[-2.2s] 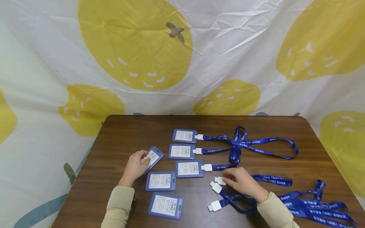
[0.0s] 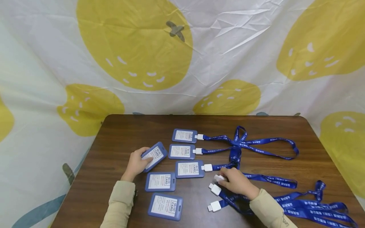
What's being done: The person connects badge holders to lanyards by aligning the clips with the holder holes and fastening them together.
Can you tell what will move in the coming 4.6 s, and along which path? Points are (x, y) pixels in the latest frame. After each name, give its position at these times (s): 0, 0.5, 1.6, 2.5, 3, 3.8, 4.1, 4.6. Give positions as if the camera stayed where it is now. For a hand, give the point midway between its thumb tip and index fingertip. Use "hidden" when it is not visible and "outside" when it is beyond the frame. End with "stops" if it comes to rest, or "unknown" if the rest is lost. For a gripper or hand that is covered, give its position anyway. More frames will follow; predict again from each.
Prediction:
blue badge holder: (153, 156) (161, 154) (179, 160) (187, 162) (187, 161) stops
blue lanyard with white clip: (259, 178) (260, 178) (258, 177) (242, 175) stops
left hand: (151, 150) (158, 148) (174, 154) (182, 155) (183, 155) (185, 155) stops
right hand: (214, 174) (210, 169) (206, 155) (202, 154) (202, 153) (203, 153) (203, 154) (205, 157)

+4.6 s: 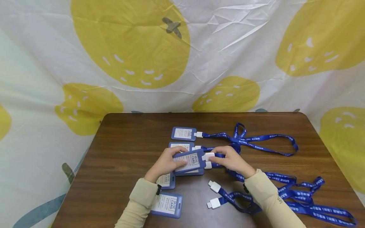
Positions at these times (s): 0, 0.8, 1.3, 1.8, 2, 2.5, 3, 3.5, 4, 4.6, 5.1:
blue badge holder: (189, 161) (169, 160) (147, 154) (145, 156) stops
blue lanyard with white clip: (240, 174) (233, 164) (227, 153) (227, 156) stops
left hand: (185, 155) (166, 153) (144, 145) (136, 145) (136, 146) (143, 146) (155, 157) (158, 167) (160, 170) stops
right hand: (204, 154) (217, 158) (223, 150) (229, 145) (230, 145) (226, 150) (222, 161) (217, 174) (214, 178) (211, 181) (211, 181)

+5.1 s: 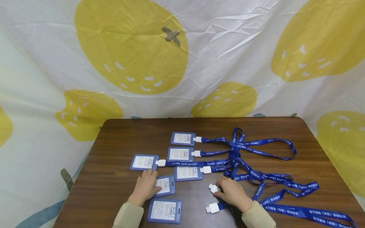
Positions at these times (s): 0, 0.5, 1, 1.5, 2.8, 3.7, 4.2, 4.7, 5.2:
blue badge holder: (160, 186) (161, 186) (161, 184) (166, 179) (183, 169) (185, 169) (186, 170) (186, 169) (183, 170)
blue lanyard with white clip: (242, 213) (242, 212) (242, 210) (245, 203) (241, 184) stops
left hand: (159, 177) (159, 178) (160, 175) (164, 168) (179, 158) (182, 159) (182, 161) (183, 159) (179, 160)
right hand: (211, 186) (210, 186) (210, 185) (209, 181) (200, 160) (198, 162) stops

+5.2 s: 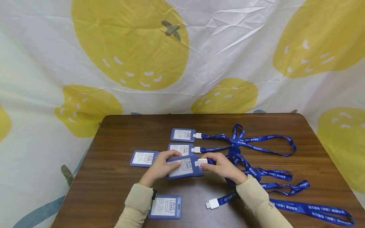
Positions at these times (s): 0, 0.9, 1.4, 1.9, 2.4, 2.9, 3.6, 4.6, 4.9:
blue badge holder: (183, 167) (153, 174) (148, 175) stops
blue lanyard with white clip: (240, 181) (222, 171) (222, 171) (222, 174) (222, 177) stops
left hand: (179, 157) (154, 164) (146, 164) (142, 164) (144, 164) (165, 174) (173, 198) (171, 198) (175, 194)
right hand: (197, 160) (210, 170) (212, 171) (214, 172) (215, 172) (213, 177) (211, 196) stops

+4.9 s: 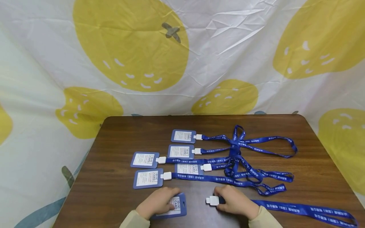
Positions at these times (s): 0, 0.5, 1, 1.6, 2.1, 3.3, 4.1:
blue badge holder: (170, 206) (175, 205) (179, 196) (181, 178) (186, 172) (190, 166) (192, 166)
blue lanyard with white clip: (285, 207) (287, 208) (286, 209) (280, 207) (275, 203) (257, 195) (257, 195)
left hand: (175, 195) (181, 192) (181, 184) (182, 168) (185, 163) (191, 158) (193, 158)
right hand: (211, 196) (213, 196) (211, 195) (207, 182) (205, 168) (202, 155) (202, 158)

